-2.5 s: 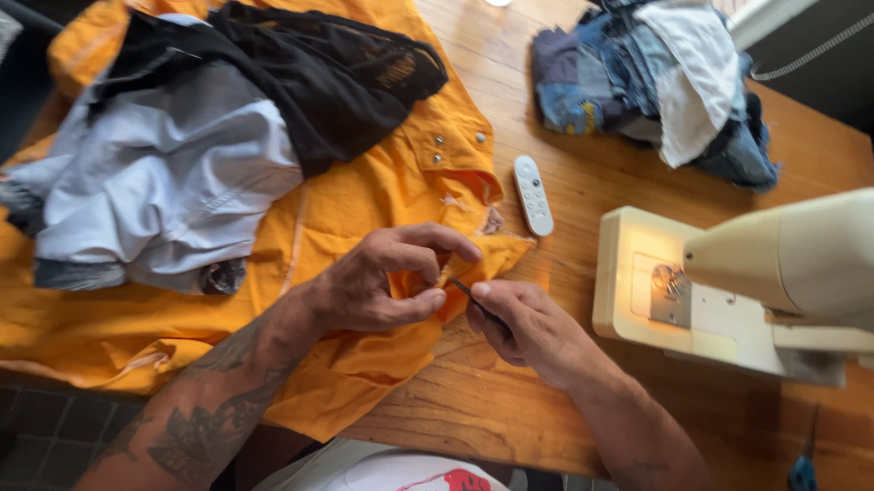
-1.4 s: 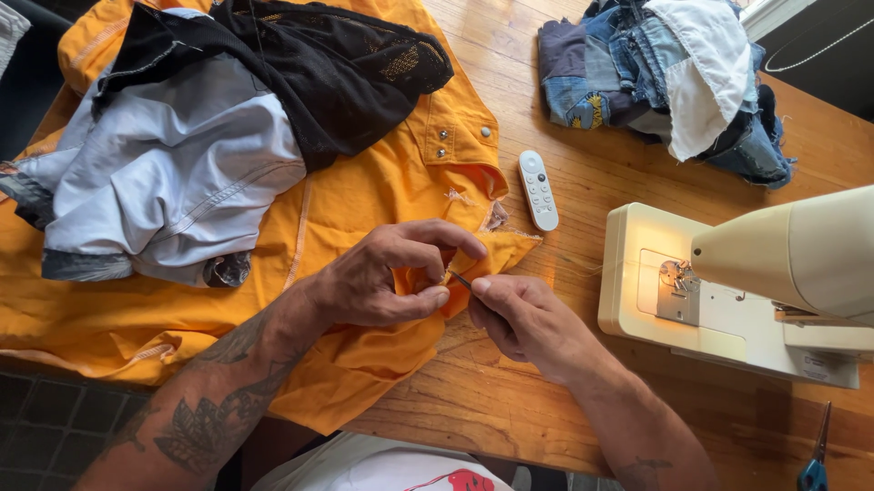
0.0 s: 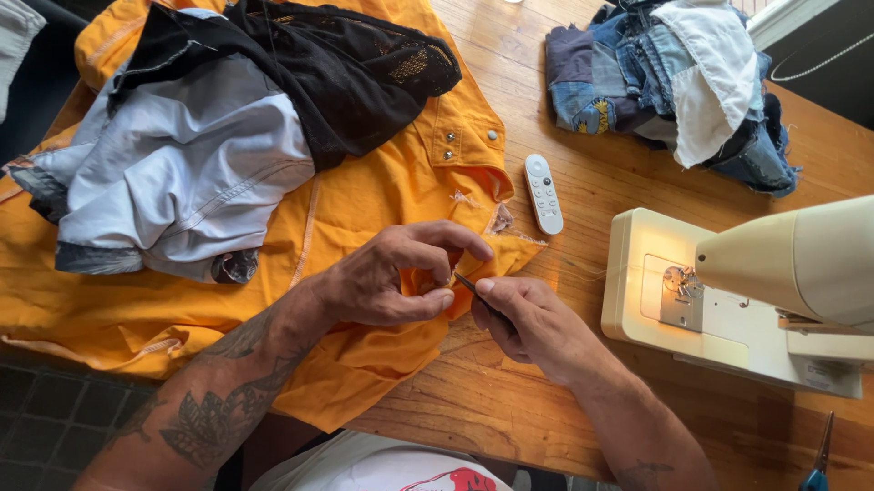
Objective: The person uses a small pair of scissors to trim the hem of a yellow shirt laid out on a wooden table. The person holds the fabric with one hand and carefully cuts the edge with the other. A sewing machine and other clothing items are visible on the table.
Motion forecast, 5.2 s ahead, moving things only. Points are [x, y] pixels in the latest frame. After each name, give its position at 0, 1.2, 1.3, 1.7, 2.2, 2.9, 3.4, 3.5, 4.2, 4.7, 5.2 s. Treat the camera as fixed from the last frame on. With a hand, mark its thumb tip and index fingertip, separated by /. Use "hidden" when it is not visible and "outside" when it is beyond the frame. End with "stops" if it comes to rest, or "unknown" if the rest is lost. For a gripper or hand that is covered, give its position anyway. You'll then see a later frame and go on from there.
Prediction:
small black thread snips: [481, 296] [469, 264] [470, 258] [469, 255] [486, 246] [442, 240] [433, 248] stops
yellow shirt: [328, 217] [278, 224] [281, 221] [285, 217] [277, 218] [284, 215] stops
left hand: [455, 296]/[436, 297] [413, 278]/[391, 292] [411, 271]/[390, 284] [416, 274]/[396, 284] [411, 268]/[389, 283] [412, 265]/[397, 280] stops
right hand: [483, 285]/[482, 326] [468, 248]/[466, 298] [474, 246]/[471, 293] [483, 253]/[452, 274] [473, 268]/[473, 223] [462, 248]/[444, 222] [474, 253]/[440, 234] [476, 254]/[440, 234] stops

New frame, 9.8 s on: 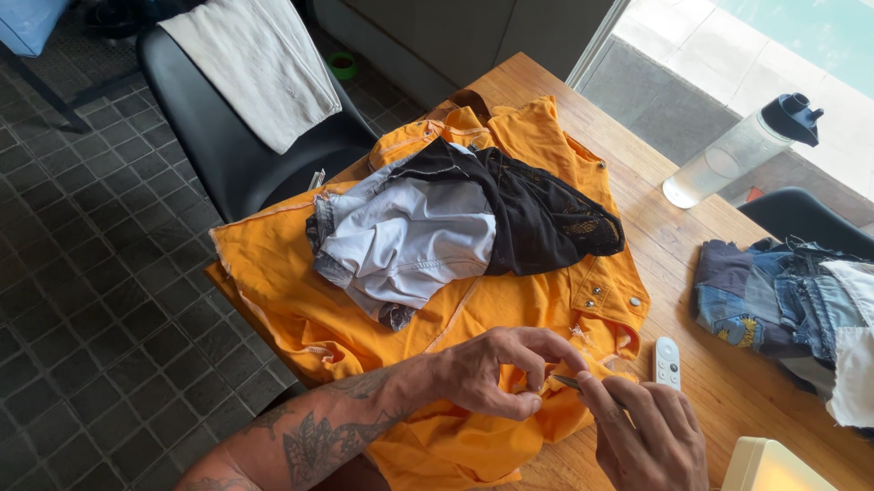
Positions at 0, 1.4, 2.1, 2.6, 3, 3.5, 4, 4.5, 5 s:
small black thread snips: [574, 383] [573, 410] [572, 413] [571, 413] [575, 414] [573, 414] [572, 413] [577, 412] [569, 415]
yellow shirt: [462, 301] [482, 305] [479, 311] stops
left hand: [540, 399]/[525, 400] [548, 417]/[532, 422] [544, 428]/[529, 417] [545, 428]/[532, 418] [545, 427]/[531, 419] [545, 428]/[530, 420] [543, 430]/[529, 422] [541, 430]/[528, 423] [546, 422]/[535, 429]
right hand: [606, 398]/[589, 377] [608, 432]/[588, 405] [612, 447]/[584, 408] [616, 449]/[583, 407] [619, 450]/[589, 410] [617, 450]/[586, 411] [619, 453]/[586, 410] [621, 445]/[591, 409] [607, 437]/[582, 405]

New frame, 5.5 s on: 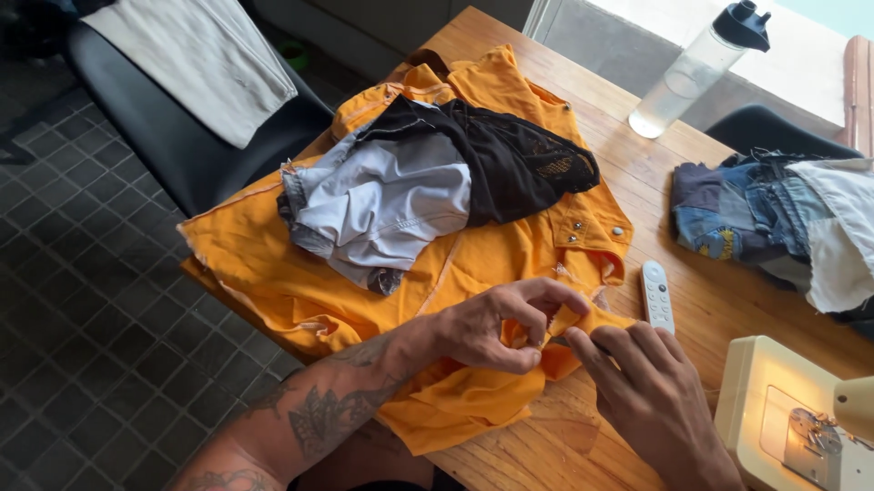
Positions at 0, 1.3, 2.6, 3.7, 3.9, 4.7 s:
yellow shirt: [444, 256] [462, 254] stops

